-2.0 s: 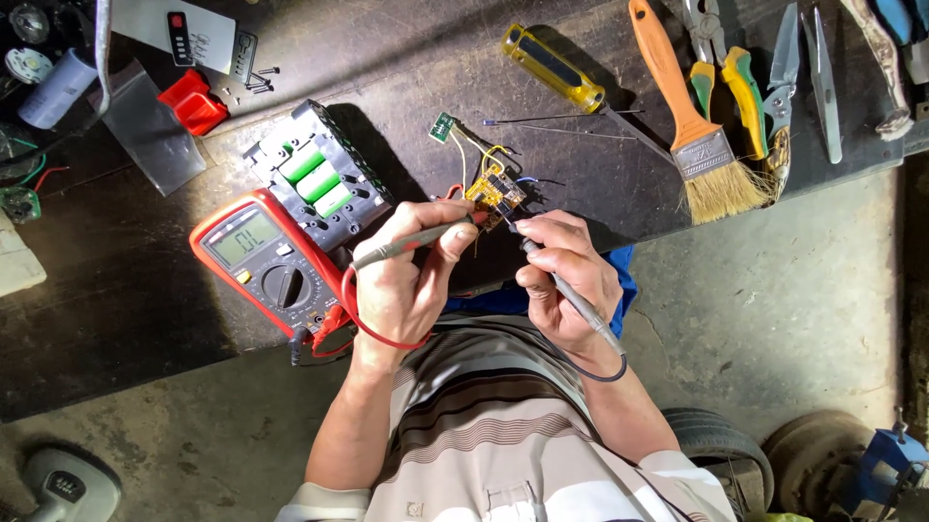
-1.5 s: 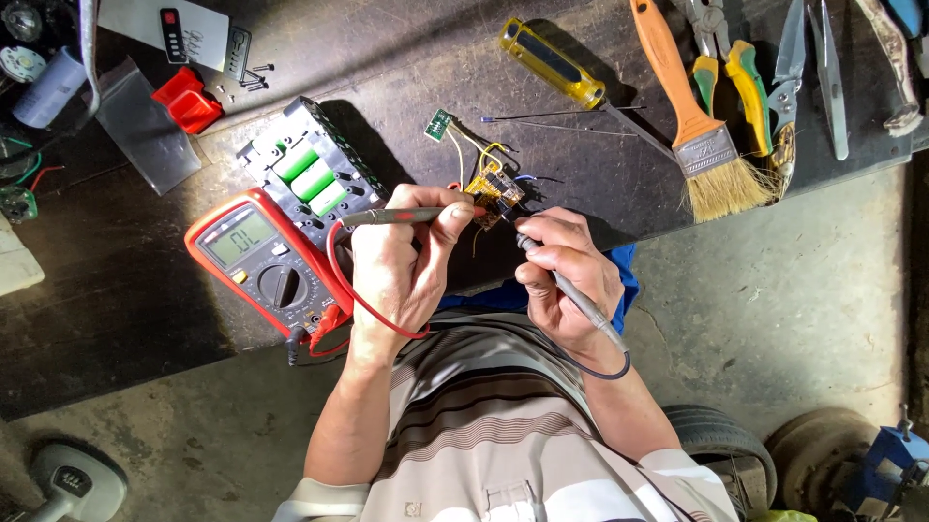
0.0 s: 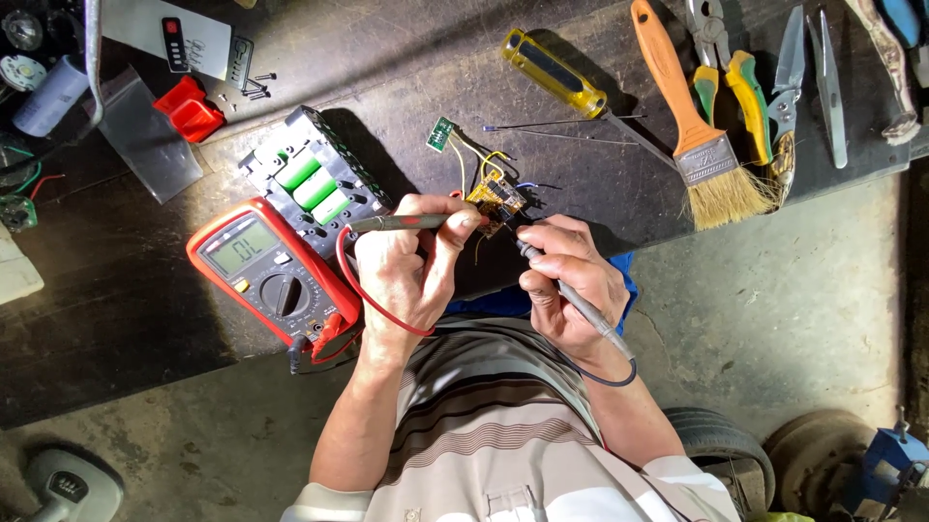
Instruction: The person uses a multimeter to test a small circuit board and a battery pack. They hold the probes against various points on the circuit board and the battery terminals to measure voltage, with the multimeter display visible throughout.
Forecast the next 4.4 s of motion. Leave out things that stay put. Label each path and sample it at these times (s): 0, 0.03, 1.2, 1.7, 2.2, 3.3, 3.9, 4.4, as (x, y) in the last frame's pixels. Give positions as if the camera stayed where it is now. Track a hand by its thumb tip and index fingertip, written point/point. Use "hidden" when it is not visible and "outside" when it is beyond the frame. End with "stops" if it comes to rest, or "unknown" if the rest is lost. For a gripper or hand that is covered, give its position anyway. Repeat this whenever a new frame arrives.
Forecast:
multimeter probe with red lead: (412, 222) (412, 222) (412, 222) (414, 224) (403, 238) (506, 388) (635, 319) (580, 299)
multimeter probe with black lead: (575, 297) (575, 297) (578, 294) (574, 298) (585, 306) (553, 373) (413, 264) (416, 246)
left hand: (472, 211)/(472, 212) (473, 211)/(473, 211) (474, 207)/(477, 209) (477, 208)/(478, 207) (450, 220)/(465, 214) (515, 348)/(538, 307) (460, 247)/(470, 222) (464, 238)/(475, 216)
right hand: (521, 275)/(534, 264) (521, 275)/(533, 264) (522, 272)/(535, 261) (520, 274)/(532, 264) (545, 299)/(549, 274) (539, 349)/(537, 327) (599, 290)/(592, 265) (526, 270)/(541, 261)

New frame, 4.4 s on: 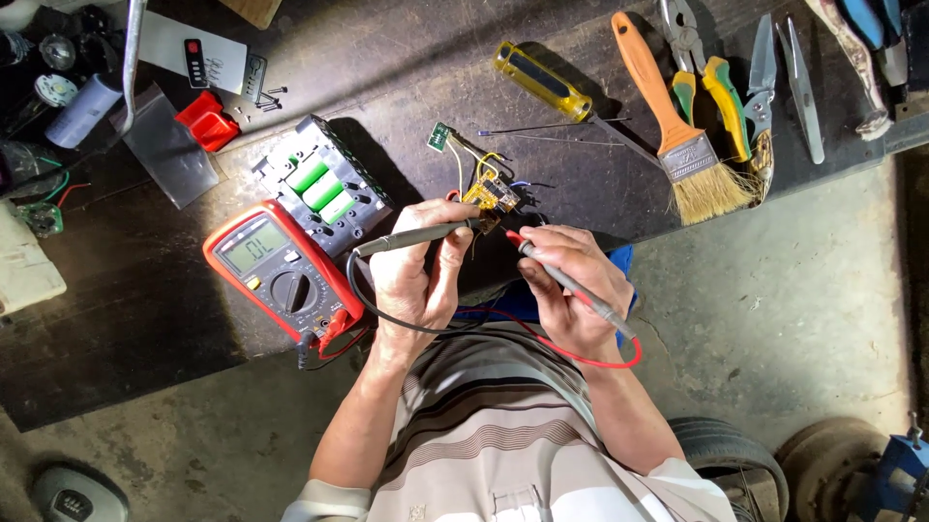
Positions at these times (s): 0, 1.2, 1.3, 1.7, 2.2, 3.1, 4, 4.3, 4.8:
multimeter probe with red lead: (572, 286) (560, 259) (557, 258) (548, 271) (531, 273) (536, 243) stops
multimeter probe with black lead: (415, 236) (411, 272) (408, 273) (412, 272) (415, 273) (414, 273) (416, 270) (419, 270) (414, 263)
left hand: (460, 228)/(470, 208) (462, 241)/(461, 220) (460, 242)/(461, 221) (462, 242)/(462, 219) (460, 240)/(459, 220) (453, 241)/(450, 220) (454, 236)/(452, 217) (455, 240)/(452, 220) (446, 239)/(446, 216)
right hand: (520, 260)/(533, 250) (511, 239)/(525, 232) (509, 239)/(524, 233) (496, 243)/(513, 238) (487, 237)/(501, 233) (484, 220)/(494, 216) stops

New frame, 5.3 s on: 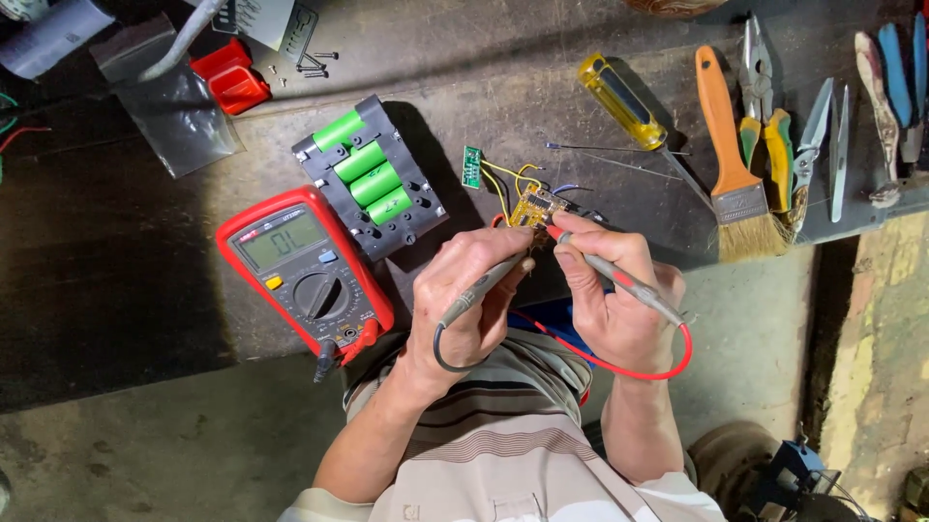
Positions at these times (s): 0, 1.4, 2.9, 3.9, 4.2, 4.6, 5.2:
multimeter probe with red lead: (615, 276) (620, 275) (635, 285) (636, 283) (640, 282) (641, 280) (654, 293)
multimeter probe with black lead: (483, 286) (489, 281) (488, 279) (490, 272) (495, 270) (499, 267) (461, 354)
left hand: (530, 259)/(538, 238) (523, 265)/(526, 244) (540, 252)/(550, 233) (545, 248)/(549, 233) (551, 250)/(552, 233) (534, 259)/(533, 242) (510, 304)/(510, 285)
right hand: (560, 245)/(568, 242) (561, 247)/(580, 244) (579, 259)/(589, 248) (581, 258)/(592, 247) (582, 255)/(592, 247) (586, 253)/(601, 250) (638, 283)/(627, 269)

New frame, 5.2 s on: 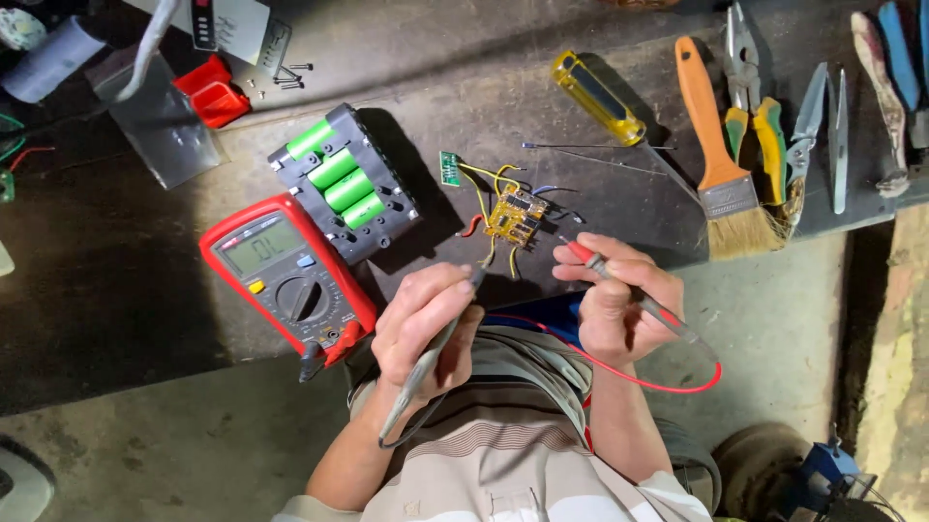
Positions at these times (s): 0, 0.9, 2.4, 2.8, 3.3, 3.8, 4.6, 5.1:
multimeter probe with red lead: (636, 293) (591, 276) (591, 288) (588, 283) (577, 289) stops
multimeter probe with black lead: (431, 355) (478, 314) (480, 318) (480, 321) (464, 361) (460, 352) (473, 335) (470, 341)
small yellow circuit board with wires: (515, 216) (517, 230) (515, 229) (513, 224) (503, 239) (510, 238) (513, 232) (511, 244)
left hand: (481, 305)/(480, 287) (502, 282)/(504, 277) (503, 288)/(503, 286) (505, 294)/(505, 290) (490, 330)/(491, 319) (485, 323)/(484, 306) (489, 307)/(492, 294) (491, 311)/(491, 295)
right hand: (618, 283)/(610, 268) (535, 250)/(565, 267) (537, 251)/(565, 281) (540, 250)/(563, 282) (533, 252)/(558, 272) (536, 253)/(560, 265) (533, 258)/(555, 267) (534, 261)/(560, 273)

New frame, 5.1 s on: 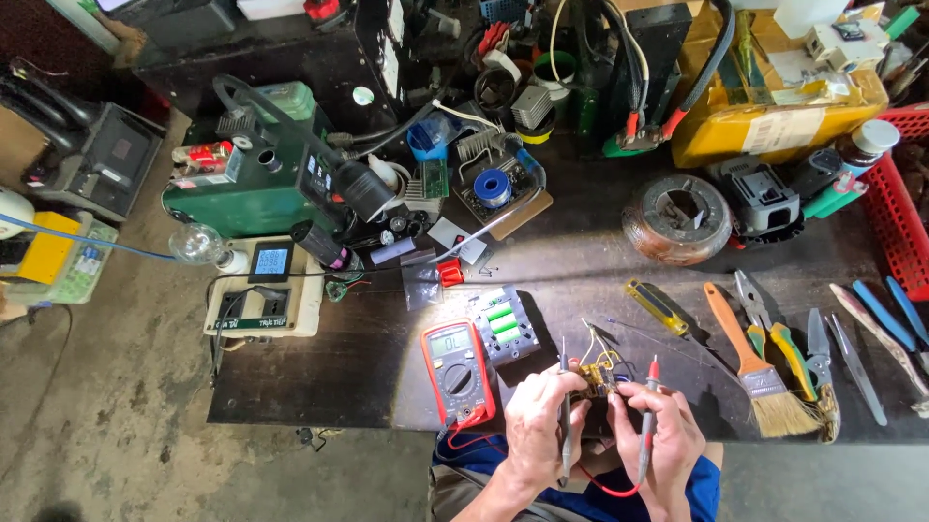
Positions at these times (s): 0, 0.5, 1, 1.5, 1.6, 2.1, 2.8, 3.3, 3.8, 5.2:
multimeter probe with black lead: (565, 416) (572, 404) (567, 412) (449, 415) (442, 416) (467, 379) (500, 331) (508, 334) hidden (510, 353)
red digital multimeter: (457, 373) (457, 373) (457, 373) (458, 373) (451, 366) (428, 355) stops
battery pack with green cells: (502, 325) (502, 325) (502, 325) (502, 325) (502, 325) (502, 325) (515, 331) (518, 331) (181, 451) (522, 349)
left hand: (581, 399)/(582, 383) (587, 396)/(595, 384) (588, 396)/(590, 389) (506, 409)/(454, 395) (494, 404)/(444, 393) (499, 405)/(459, 387) (520, 375)/(508, 295) (529, 376)/(511, 290) (355, 496)/(359, 456) (535, 388)/(517, 324)
right hand: (614, 394)/(633, 403) (620, 382)/(636, 404) (622, 384)/(641, 402) (621, 384)/(637, 403) (622, 382)/(637, 400) (623, 381)/(641, 394) (624, 380)/(638, 397) (627, 381)/(636, 397) (623, 383)/(637, 396) (637, 385)/(651, 400)

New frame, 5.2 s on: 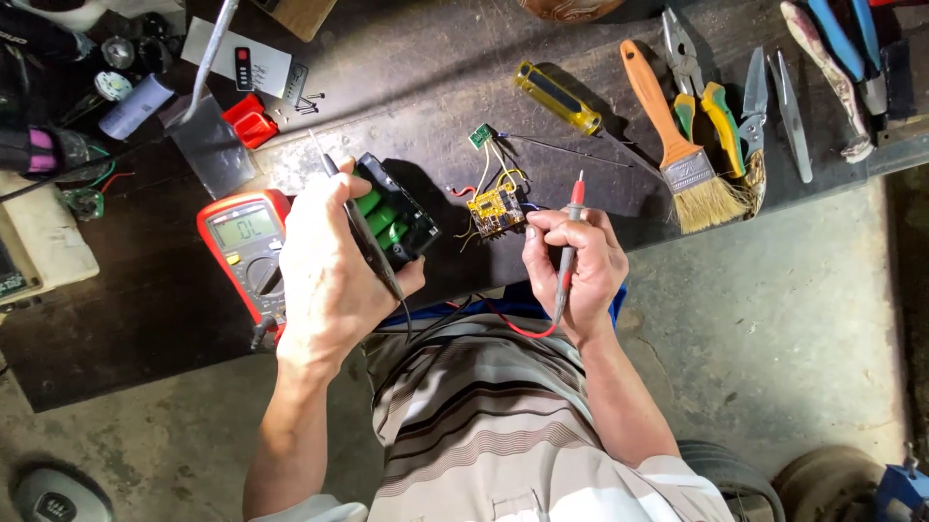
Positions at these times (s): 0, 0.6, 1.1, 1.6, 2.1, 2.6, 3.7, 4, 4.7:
multimeter probe with red lead: (568, 252) (558, 247) (571, 251) (566, 249) (556, 257) (587, 249) (615, 212) (629, 210) (585, 208)
multimeter probe with black lead: (363, 231) (462, 339) (479, 302) (478, 299) (476, 293) (448, 326) (189, 343) (209, 329) (410, 367)
left hand: (413, 261)/(357, 189) (482, 305)/(476, 308) (495, 280)/(494, 284) (490, 275)/(490, 282) (488, 267)/(487, 273) (471, 313)/(472, 284) (201, 306)/(206, 308) (217, 299)/(222, 298) (425, 364)/(417, 324)
right hand: (536, 223)/(553, 240) (523, 222)/(543, 233) (521, 231)/(548, 247) (518, 228)/(547, 244) (510, 234)/(537, 252) (578, 231)/(580, 221) (590, 199)/(587, 180) (608, 205)/(605, 180) (541, 213)/(540, 213)

